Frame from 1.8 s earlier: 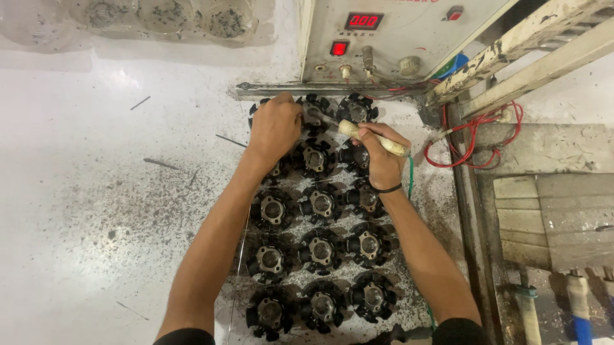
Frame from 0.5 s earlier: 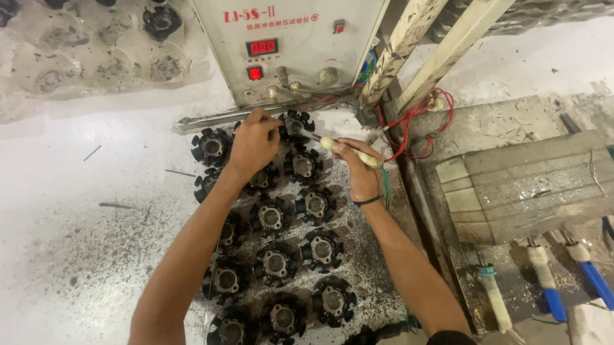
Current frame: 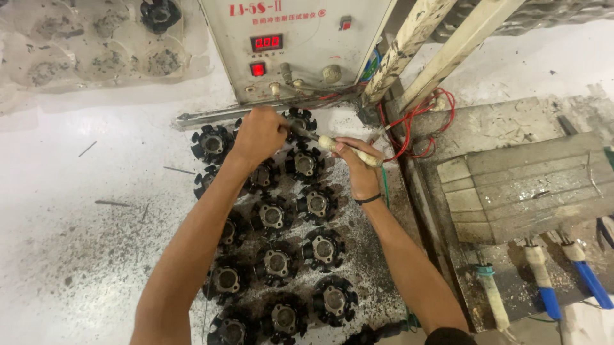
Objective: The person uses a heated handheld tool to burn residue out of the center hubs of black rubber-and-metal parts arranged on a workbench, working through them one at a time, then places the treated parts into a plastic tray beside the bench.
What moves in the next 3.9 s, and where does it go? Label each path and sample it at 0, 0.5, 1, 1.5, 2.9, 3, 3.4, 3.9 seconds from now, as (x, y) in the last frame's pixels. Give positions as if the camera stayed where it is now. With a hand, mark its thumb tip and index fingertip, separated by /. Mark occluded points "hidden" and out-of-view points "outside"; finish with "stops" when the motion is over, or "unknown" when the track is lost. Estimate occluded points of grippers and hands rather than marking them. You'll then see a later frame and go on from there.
soldering iron with cream taped handle: (339, 148) (340, 149) (341, 148) (375, 160) (347, 193) (346, 193) (346, 192) (370, 234)
thin silver solder wire: (224, 247) (220, 255) (230, 235) (218, 267) (224, 265) (224, 266) (227, 268) (225, 318)
left hand: (281, 127)/(287, 123) (281, 127)/(286, 124) (280, 126)/(284, 125) (284, 149)/(282, 148) (287, 163)/(291, 161) (287, 164)/(291, 163) (287, 165)/(291, 162) (295, 211)/(303, 203)
right hand: (341, 146)/(339, 138) (343, 148)/(341, 140) (344, 147)/(342, 140) (378, 160)/(376, 151) (349, 192)/(347, 186) (349, 192)/(347, 186) (348, 192)/(345, 184) (375, 236)/(371, 227)

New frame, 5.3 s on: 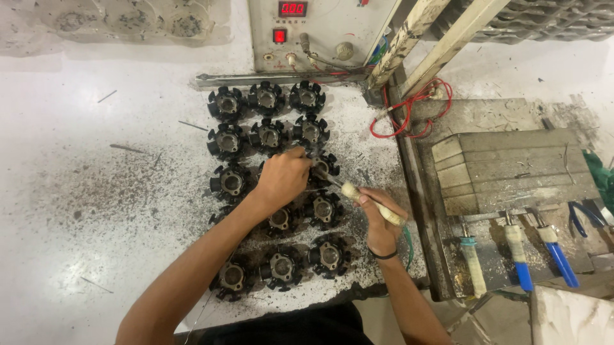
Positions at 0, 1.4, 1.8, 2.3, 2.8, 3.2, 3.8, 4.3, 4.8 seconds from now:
soldering iron with cream taped handle: (363, 197) (370, 240) (368, 246) (369, 244) (382, 297) (381, 298) (384, 302) (379, 302) (527, 302)
left hand: (303, 168)/(305, 169) (302, 227)/(306, 220) (302, 222)/(305, 219) (306, 217)/(305, 209) (309, 267)/(314, 257) (308, 272)/(316, 256) (309, 270)/(314, 259) (309, 270)/(313, 259) (176, 282)/(189, 269)
right hand: (364, 198)/(363, 191) (375, 242)/(372, 235) (374, 250)/(373, 243) (372, 247)/(371, 239) (388, 299)/(385, 287) (387, 301)/(382, 290) (389, 306)/(386, 294) (386, 304)/(383, 293) (547, 326)/(536, 309)

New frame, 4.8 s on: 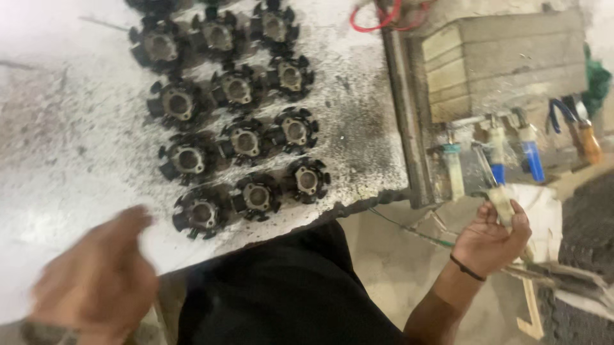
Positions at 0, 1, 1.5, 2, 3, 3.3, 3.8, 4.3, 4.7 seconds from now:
soldering iron with cream taped handle: (501, 201) hidden hidden (473, 155) stops
white test probe with red lead: hidden outside outside outside (361, 170) (350, 178) (340, 181) (328, 124) (340, 98)
right hand: (520, 221)/(512, 207) outside outside outside (343, 173)/(339, 165) (333, 179)/(332, 176) (322, 181)/(323, 171) (312, 126)/(313, 120) (320, 102)/(319, 96)

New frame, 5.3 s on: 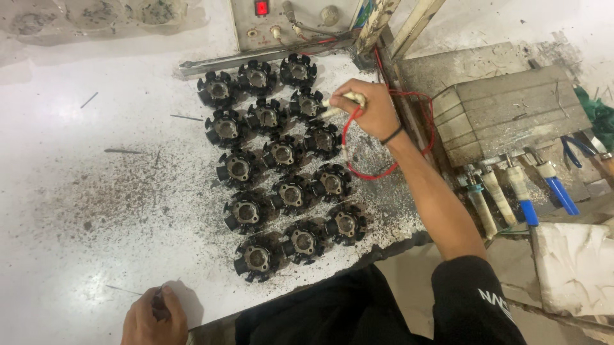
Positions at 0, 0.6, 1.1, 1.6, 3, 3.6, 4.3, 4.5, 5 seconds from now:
white test probe with red lead: (346, 100) (324, 59) (316, 58) (273, 64) (282, 102) (282, 102) (296, 133) (304, 138) (300, 142)
right hand: (333, 104)/(334, 101) (312, 62)/(315, 57) (301, 61)/(303, 56) (258, 64)/(261, 59) (270, 108)/(273, 103) (269, 107)/(272, 102) (285, 136)/(286, 130) (291, 144)/(292, 139) (288, 146)/(290, 141)

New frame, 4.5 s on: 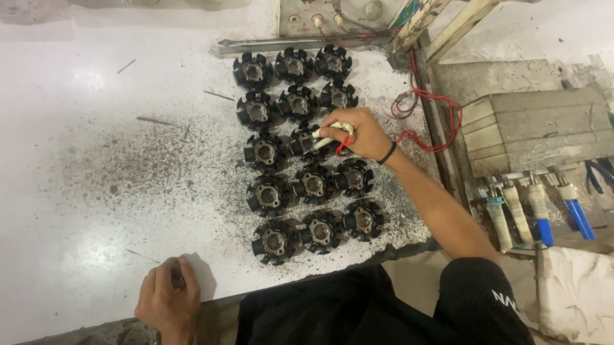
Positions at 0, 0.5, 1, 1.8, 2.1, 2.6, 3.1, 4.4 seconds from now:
white test probe with red lead: (335, 129) (330, 133) (333, 136) (339, 189) (350, 225) (347, 246) (297, 243) (282, 146)
right hand: (322, 133)/(323, 128) (318, 135)/(320, 130) (321, 146)/(322, 140) (329, 198)/(328, 189) (337, 232)/(337, 223) (329, 252)/(328, 239) (284, 249)/(284, 238) (271, 144)/(274, 138)

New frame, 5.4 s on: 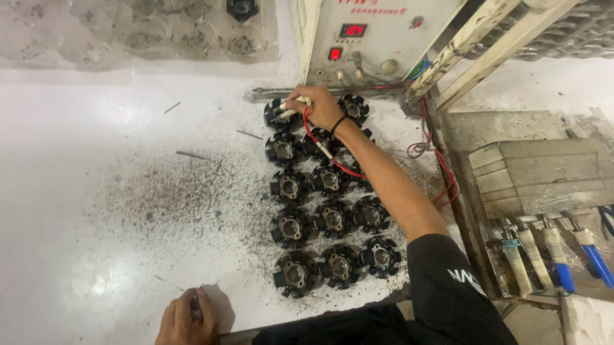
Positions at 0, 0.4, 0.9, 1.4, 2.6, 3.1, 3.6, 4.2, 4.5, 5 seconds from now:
thin silver solder wire: (171, 284) (172, 283) (294, 274) (182, 279) (168, 289) (171, 282) (171, 282) hidden hidden hidden
white test probe with red lead: (296, 103) (395, 100) hidden hidden hidden hidden hidden hidden hidden hidden
black stator with metal hub: (280, 115) (280, 115) (280, 115) (280, 115) (280, 115) (280, 115) (275, 115) (234, 120) (229, 136) (185, 133)
empty clear plastic tray: outside outside outside outside hidden hidden outside (135, 281) (132, 269) (138, 261)
left hand: (198, 292)/(202, 289) (196, 296)/(195, 290) (271, 286)/(273, 253) (156, 320)/(147, 324) unknown
right hand: (287, 104)/(289, 101) (398, 109)/(392, 100) (347, 254)/(331, 247) (202, 218)/(207, 219) (187, 287)/(160, 248) (204, 204)/(197, 175) (263, 133)/(263, 103) (227, 144)/(229, 94) (236, 161)/(212, 123) (192, 160)/(178, 129)

